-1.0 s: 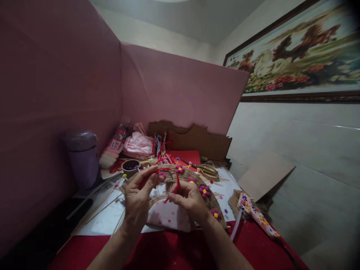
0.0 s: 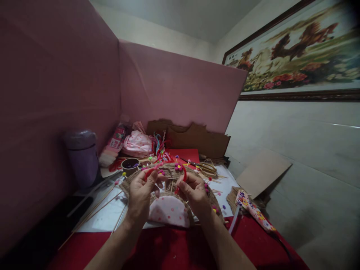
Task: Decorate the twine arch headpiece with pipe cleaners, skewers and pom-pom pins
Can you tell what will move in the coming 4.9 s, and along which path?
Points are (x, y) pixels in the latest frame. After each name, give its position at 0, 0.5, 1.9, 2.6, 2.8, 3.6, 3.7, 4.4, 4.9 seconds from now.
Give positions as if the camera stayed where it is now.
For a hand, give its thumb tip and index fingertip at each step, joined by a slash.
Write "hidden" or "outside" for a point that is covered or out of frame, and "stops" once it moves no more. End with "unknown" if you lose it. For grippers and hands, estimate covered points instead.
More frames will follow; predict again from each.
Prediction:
red pipe cleaner: (169, 164) (174, 164) (206, 183) (206, 182) (206, 181) (196, 198) (202, 196) (203, 198) (199, 203)
left hand: (157, 170)/(158, 172) (177, 188)/(177, 192) (173, 186)/(176, 184) (172, 186)/(176, 186) (172, 187)/(176, 186) (173, 185)/(176, 185) (173, 186)/(176, 186) (174, 188)/(173, 190) (172, 188)/(173, 190)

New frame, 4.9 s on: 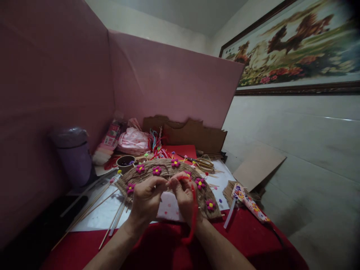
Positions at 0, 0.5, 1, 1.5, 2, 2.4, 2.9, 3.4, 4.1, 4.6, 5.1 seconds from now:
red pipe cleaner: (195, 198) (196, 192) (181, 205) (172, 204) (197, 191) (198, 190) (200, 189) (195, 188) (196, 186) (181, 192) (198, 190)
left hand: (167, 184)/(169, 186) (172, 183)/(174, 185) (167, 184)/(167, 188) (167, 186)/(171, 182) (170, 181)/(171, 180) (171, 180)/(169, 185) (172, 181)/(173, 184) (171, 183)/(171, 192) (173, 182)/(173, 190) (168, 187)/(169, 195) (172, 182)/(172, 188)

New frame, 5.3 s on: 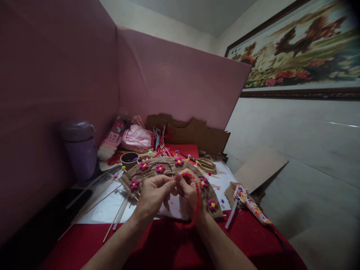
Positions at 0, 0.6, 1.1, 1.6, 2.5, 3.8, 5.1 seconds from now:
red pipe cleaner: (198, 192) (201, 198) (204, 194) (193, 182) (183, 171) (187, 181) (173, 159)

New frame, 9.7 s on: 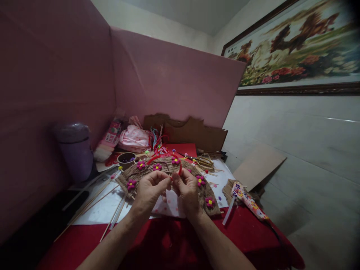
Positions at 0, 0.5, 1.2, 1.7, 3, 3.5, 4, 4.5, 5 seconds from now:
red pipe cleaner: (168, 154) (168, 153) (168, 154) (169, 153) (159, 149) (161, 149) (159, 152) (131, 182) (131, 182)
gold-handled scissors: (197, 161) (197, 161) (197, 161) (197, 161) hidden (195, 188) (179, 182) (173, 179) (207, 146)
left hand: (173, 177)/(169, 183) (172, 177)/(171, 180) (173, 178)/(172, 180) (167, 172)/(164, 175) (162, 169)/(159, 173) (162, 171)/(161, 176) (166, 174)/(164, 177) (163, 171)/(161, 174) (161, 171)/(158, 171)
right hand: (173, 173)/(175, 181) (175, 171)/(175, 179) (173, 172)/(175, 179) (207, 149)/(206, 151) unknown

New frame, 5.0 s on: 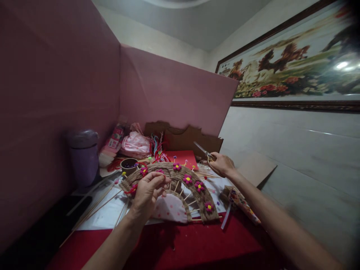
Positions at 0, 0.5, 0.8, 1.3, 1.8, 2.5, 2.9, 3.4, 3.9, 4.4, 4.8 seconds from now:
gold-handled scissors: (207, 154) (197, 171) (202, 173) stops
left hand: (167, 176)/(163, 176) (171, 180)/(166, 179) (170, 179)/(167, 179) (167, 178)/(164, 179) (170, 179)/(168, 182) (171, 181)/(168, 184) stops
right hand: (204, 162)/(208, 158) (202, 175)/(197, 169) (202, 162)/(201, 163) (166, 180)/(165, 181) (166, 180)/(167, 183) (169, 181)/(168, 185) stops

